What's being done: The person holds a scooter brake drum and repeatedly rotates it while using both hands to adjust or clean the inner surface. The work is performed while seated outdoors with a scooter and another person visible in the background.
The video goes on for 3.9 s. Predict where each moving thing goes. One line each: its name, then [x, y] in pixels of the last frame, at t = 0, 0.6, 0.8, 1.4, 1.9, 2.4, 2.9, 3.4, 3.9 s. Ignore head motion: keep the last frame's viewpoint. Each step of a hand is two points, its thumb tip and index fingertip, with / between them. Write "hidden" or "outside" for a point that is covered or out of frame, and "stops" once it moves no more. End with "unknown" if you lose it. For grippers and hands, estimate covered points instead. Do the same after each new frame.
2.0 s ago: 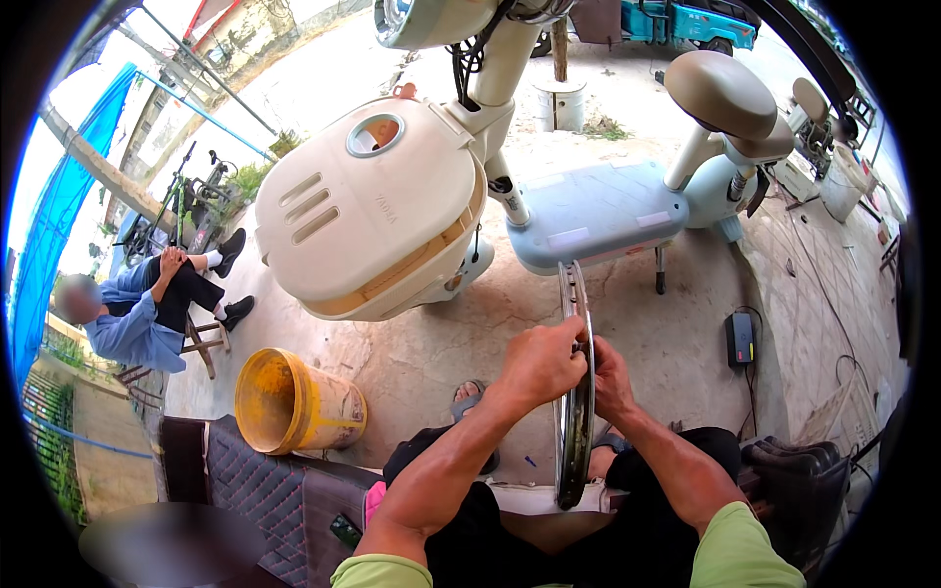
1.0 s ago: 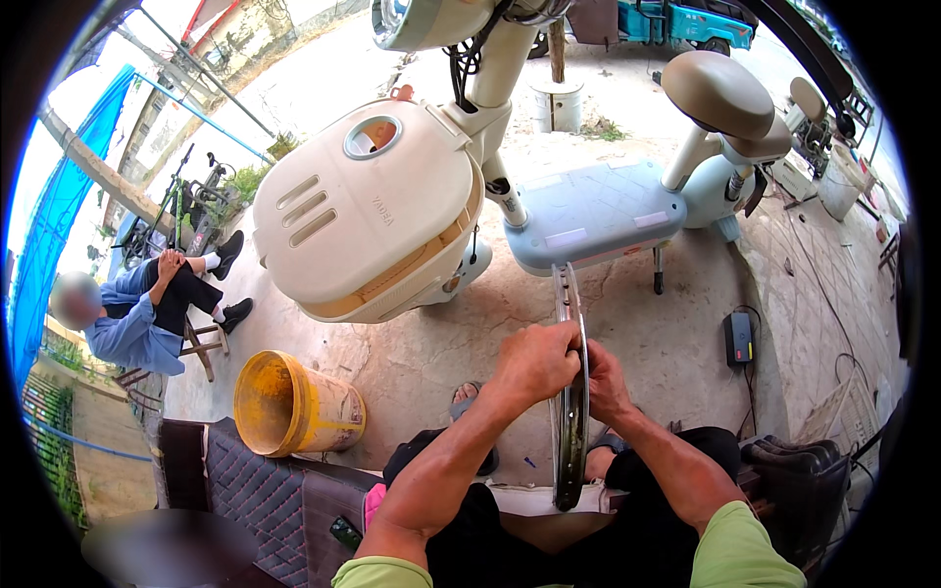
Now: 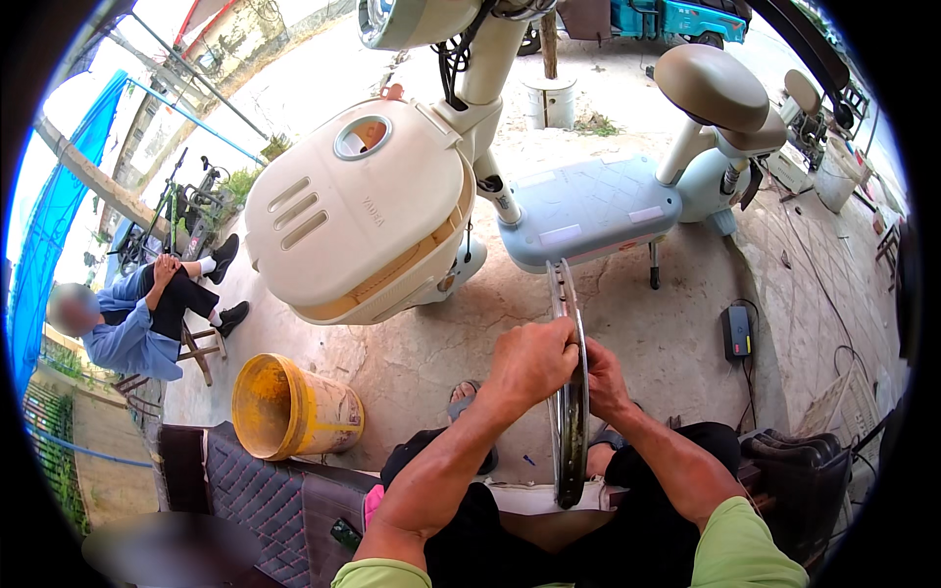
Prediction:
left hand: [570, 348]/[567, 342] [573, 348]/[569, 344] [573, 348]/[568, 345] [571, 346]/[568, 342] [570, 346]/[565, 343] [569, 345]/[564, 344] [567, 348]/[565, 341] [564, 347]/[561, 343] [513, 300]/[526, 307]

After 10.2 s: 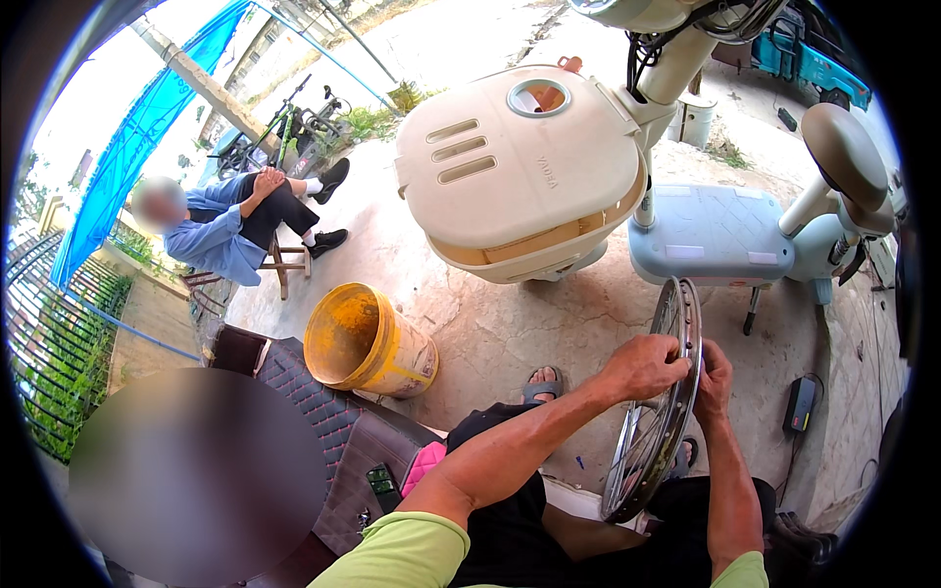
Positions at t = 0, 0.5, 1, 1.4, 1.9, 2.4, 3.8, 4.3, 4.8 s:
left hand: [683, 362]/[669, 366] [684, 363]/[671, 364] [685, 363]/[671, 363] [684, 364]/[671, 364] [685, 363]/[672, 365] [685, 364]/[675, 364] [693, 338]/[689, 337] [601, 337]/[604, 332] [371, 477]/[375, 479]
right hand: [686, 355]/[689, 345] [692, 351]/[691, 343] [692, 352]/[691, 344] [692, 352]/[690, 346] [694, 352]/[689, 346] [696, 355]/[695, 346] [701, 352]/[693, 346] [710, 336]/[691, 335] [702, 339]/[683, 344]

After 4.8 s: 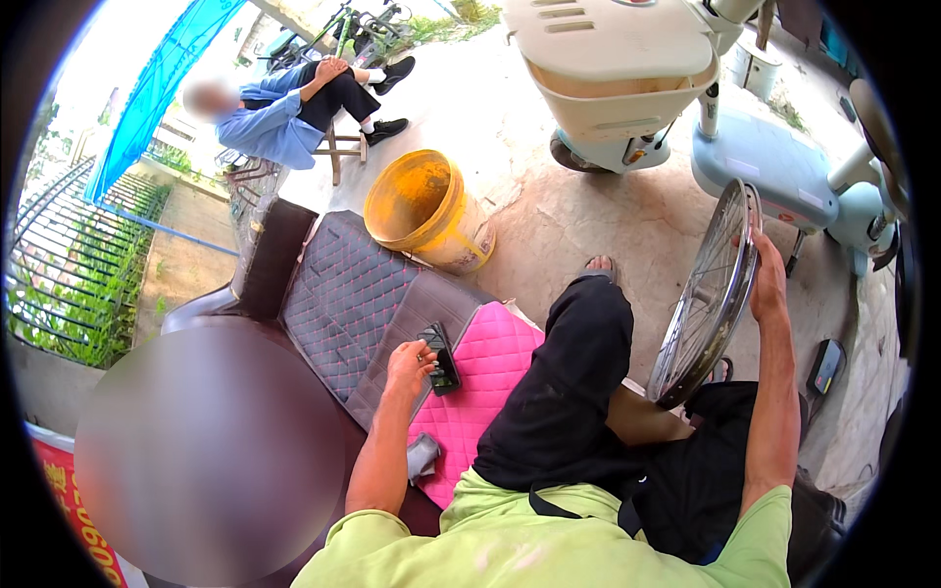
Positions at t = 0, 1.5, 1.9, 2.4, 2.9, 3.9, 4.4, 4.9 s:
chrome spoked wheel rim: [707, 297] [740, 272] [733, 275] [721, 267] stops
left hand: [421, 341]/[424, 344] [441, 292]/[443, 290] [696, 241]/[695, 232] [736, 237]/[733, 231] [739, 226]/[732, 225] stops
right hand: [759, 231]/[741, 235] [755, 247]/[742, 254] [726, 273]/[718, 275] [747, 251]/[740, 244] [733, 253]/[731, 247] stops

